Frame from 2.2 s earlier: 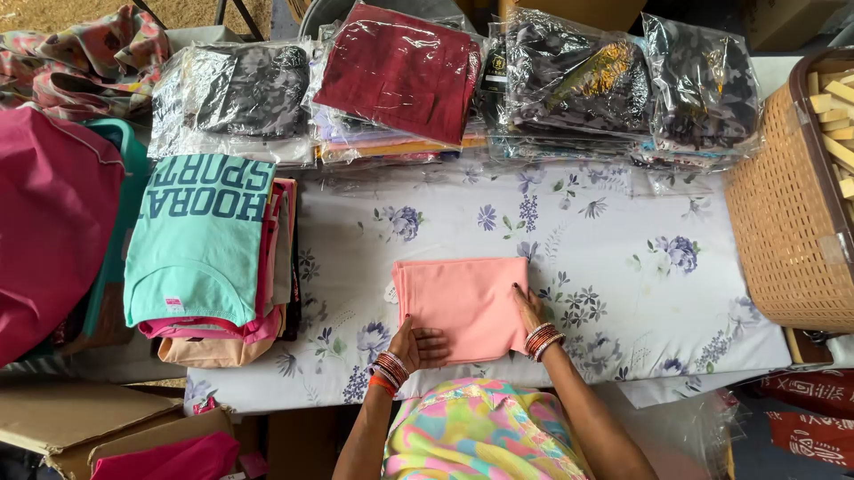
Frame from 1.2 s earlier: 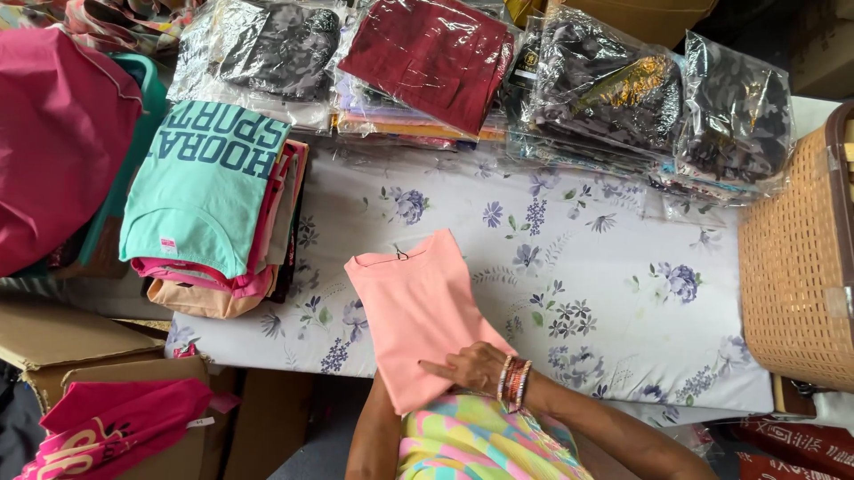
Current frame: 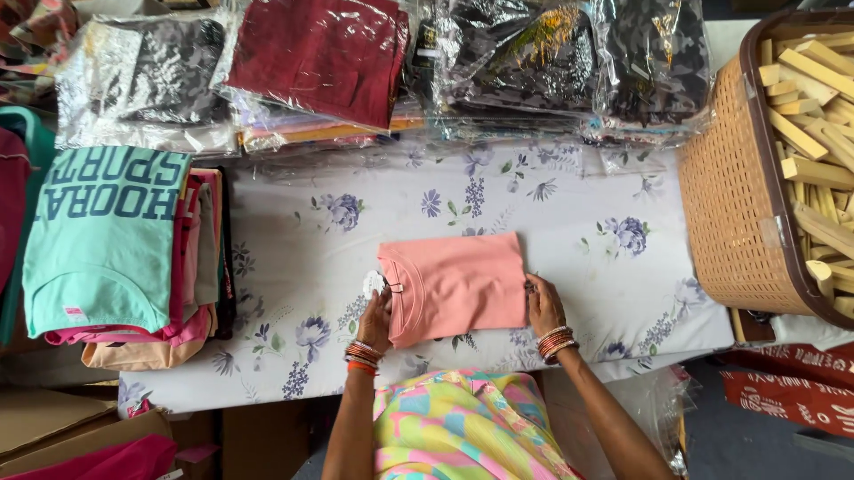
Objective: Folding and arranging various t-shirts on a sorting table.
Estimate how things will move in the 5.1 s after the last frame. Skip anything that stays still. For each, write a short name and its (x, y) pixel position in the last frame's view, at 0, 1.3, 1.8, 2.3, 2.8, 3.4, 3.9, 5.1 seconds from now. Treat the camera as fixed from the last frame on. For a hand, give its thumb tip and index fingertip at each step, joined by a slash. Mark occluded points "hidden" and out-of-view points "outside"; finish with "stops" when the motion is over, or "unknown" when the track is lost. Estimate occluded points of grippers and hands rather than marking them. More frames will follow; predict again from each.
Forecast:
peach t-shirt: (454, 287) (460, 299) (459, 293) (458, 294) (455, 292) (454, 286) (456, 290) (471, 298)
left hand: (366, 291)/(395, 282) (376, 303)/(371, 271) (378, 285)/(367, 279) (436, 288)/(431, 275) (429, 291)/(406, 260) (445, 308)/(431, 273) (439, 317)/(433, 286) (417, 301)/(379, 283)
right hand: (533, 294)/(526, 276) (501, 247)/(514, 244) (481, 264)/(491, 246) (466, 291)/(469, 262) (468, 275)/(474, 242) (461, 301)/(466, 266) (477, 318)/(480, 286) (506, 288)/(515, 257)

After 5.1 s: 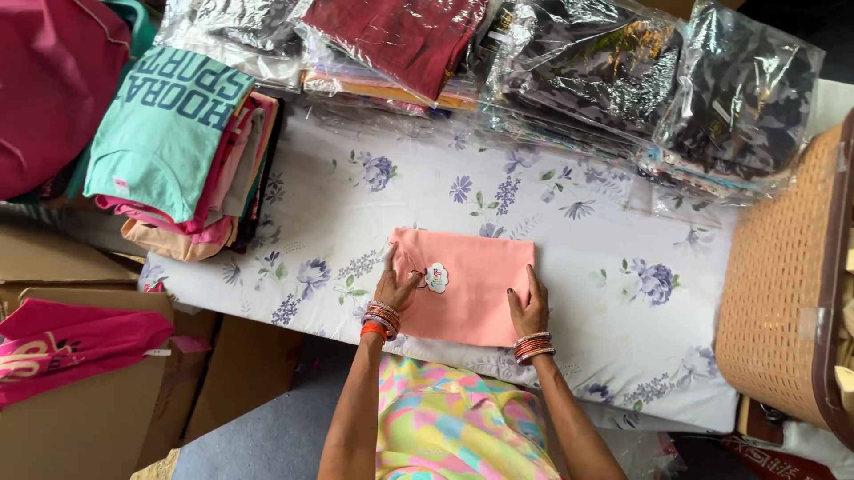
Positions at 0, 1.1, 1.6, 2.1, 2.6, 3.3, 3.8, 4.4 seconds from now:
peach t-shirt: (463, 287) (283, 192) (129, 143) (164, 145) (153, 130) stops
magenta printed t-shirt: (77, 347) (77, 347) (77, 347) (77, 347) (77, 347) (59, 382) (222, 248) (479, 285)
left hand: (419, 276)/(390, 247) (283, 247)/(248, 194) (197, 204)/(124, 190) (212, 222)/(178, 217) (147, 261)/(135, 249) (106, 341)/(103, 331) (255, 244)/(259, 240) (398, 263)/(391, 258)
right hand: (510, 292)/(529, 265) (384, 160)/(378, 118) (202, 74)/(162, 42) (230, 109)/(214, 81) (372, 221)/(365, 193) (380, 247)/(371, 227) (379, 289)/(377, 260) (579, 286)/(571, 269)

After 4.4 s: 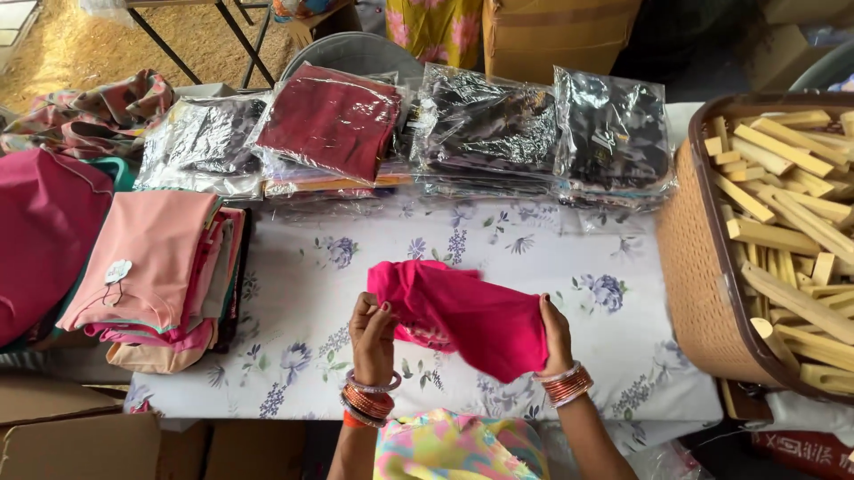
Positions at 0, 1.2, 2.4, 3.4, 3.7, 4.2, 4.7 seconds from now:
magenta printed t-shirt: (460, 317) (400, 326) (516, 306) (489, 263) (468, 261) (460, 269) (468, 303)
left hand: (385, 308)/(379, 306) (330, 334)/(350, 292) (534, 235)/(538, 226) (330, 229)/(328, 224) (367, 318)/(346, 308) (350, 329)/(338, 327) (357, 388)/(339, 381)
right hand: (546, 303)/(538, 291) (477, 328)/(462, 322) (613, 368)/(626, 358) (413, 399)/(398, 391) (531, 318)/(540, 300) (571, 317)/(594, 320) (606, 350)/(618, 347)

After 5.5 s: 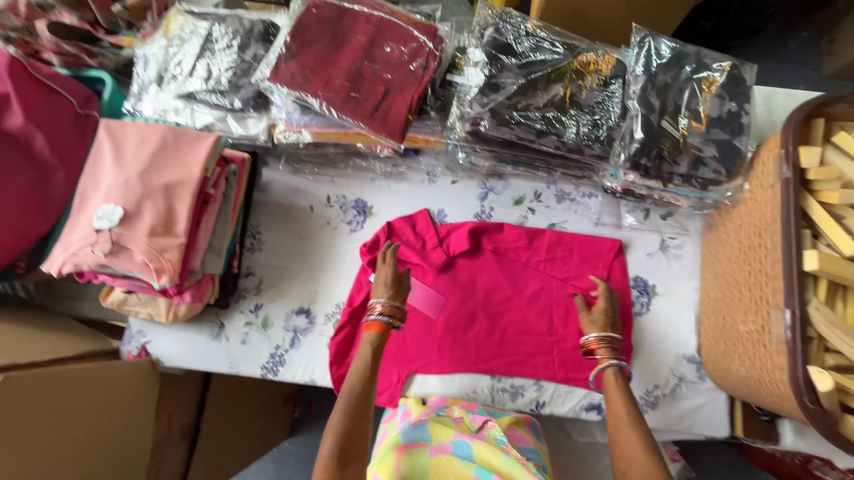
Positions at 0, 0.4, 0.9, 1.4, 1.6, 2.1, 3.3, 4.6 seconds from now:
magenta printed t-shirt: (483, 307) (482, 303) (468, 288) (471, 255) (472, 264) (492, 276) (461, 282) (474, 285)
left hand: (403, 270)/(397, 243) (409, 247)/(404, 215) (368, 190)/(355, 179) (360, 206)/(343, 190) (373, 239)/(352, 237) (347, 255)/(330, 248) (338, 332)/(315, 335) (335, 352)/(331, 353)
right hand: (578, 294)/(594, 274) (589, 288)/(592, 283) (612, 234)/(617, 232) (569, 264)/(588, 247) (561, 312)/(581, 298) (556, 319)/(577, 303) (587, 334)/(617, 325) (608, 377)/(636, 366)

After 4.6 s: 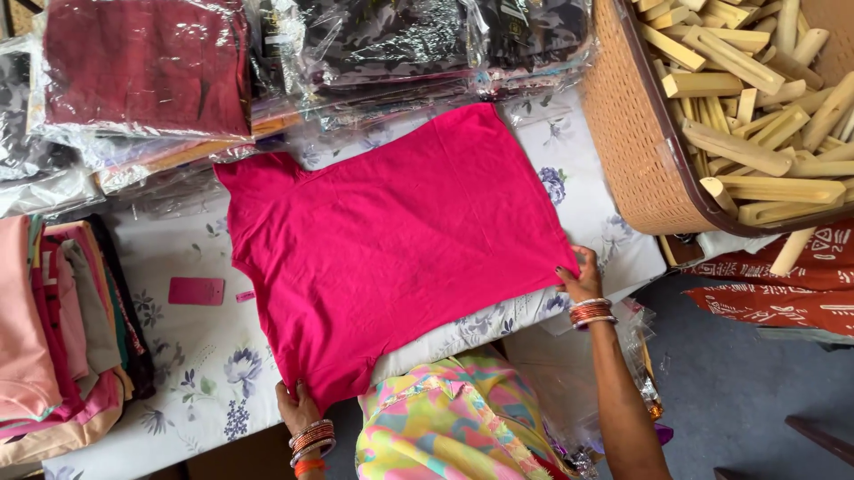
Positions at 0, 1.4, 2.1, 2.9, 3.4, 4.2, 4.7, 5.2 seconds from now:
magenta printed t-shirt: (398, 247) (398, 261) (405, 263) (394, 259) (406, 260) (409, 256) (408, 258) (418, 258)
left hand: (301, 378)/(298, 381) (302, 344)/(276, 328) (328, 273)/(302, 253) (296, 234)/(273, 215) (383, 233)/(360, 207) (234, 247)/(225, 255) (239, 253)/(232, 256) (249, 263)/(236, 247)
right hand: (556, 268)/(574, 246) (503, 238)/(519, 210) (464, 217)/(471, 183) (466, 165)/(478, 133) (411, 242)/(401, 213) (448, 156)/(456, 122) stops

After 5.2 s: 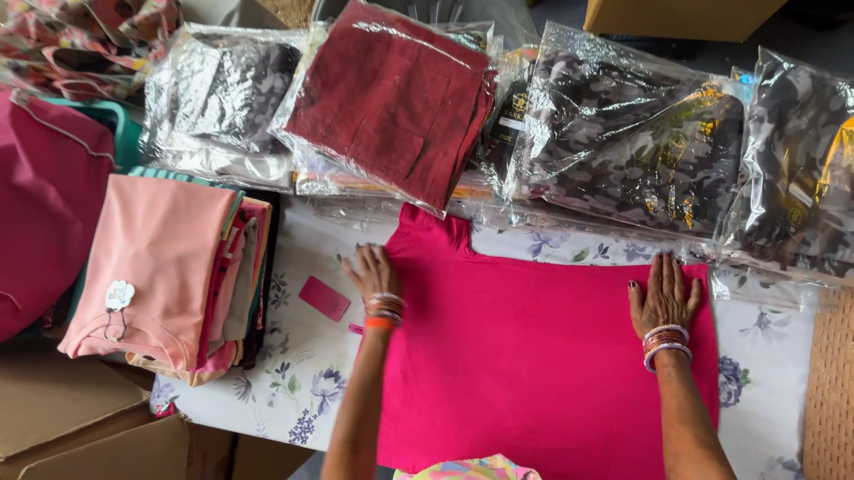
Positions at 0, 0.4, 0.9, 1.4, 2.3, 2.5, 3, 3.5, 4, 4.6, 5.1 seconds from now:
magenta printed t-shirt: (540, 363) (538, 357) (513, 356) (533, 345) (550, 349) (547, 355) (526, 352) (519, 351) (522, 353) stops
left hand: (379, 267)/(376, 248) (428, 274)/(408, 247) (395, 260)/(373, 239) (449, 358)/(431, 323) (427, 386)/(416, 355) (377, 389)/(363, 362) (447, 391)/(433, 360) (385, 384)/(366, 355) (384, 384)/(365, 357) (417, 390)/(406, 361) (395, 387)/(378, 358)
right hand: (633, 283)/(662, 252) (600, 324)/(623, 291) (660, 306)/(705, 289) (626, 400)/(662, 384) (561, 414)/(585, 382) (653, 440)/(696, 424) (532, 419)/(565, 387) (659, 452)/(707, 444) (659, 454)/(709, 450) (599, 427)/(632, 404) (677, 443)/(722, 435)

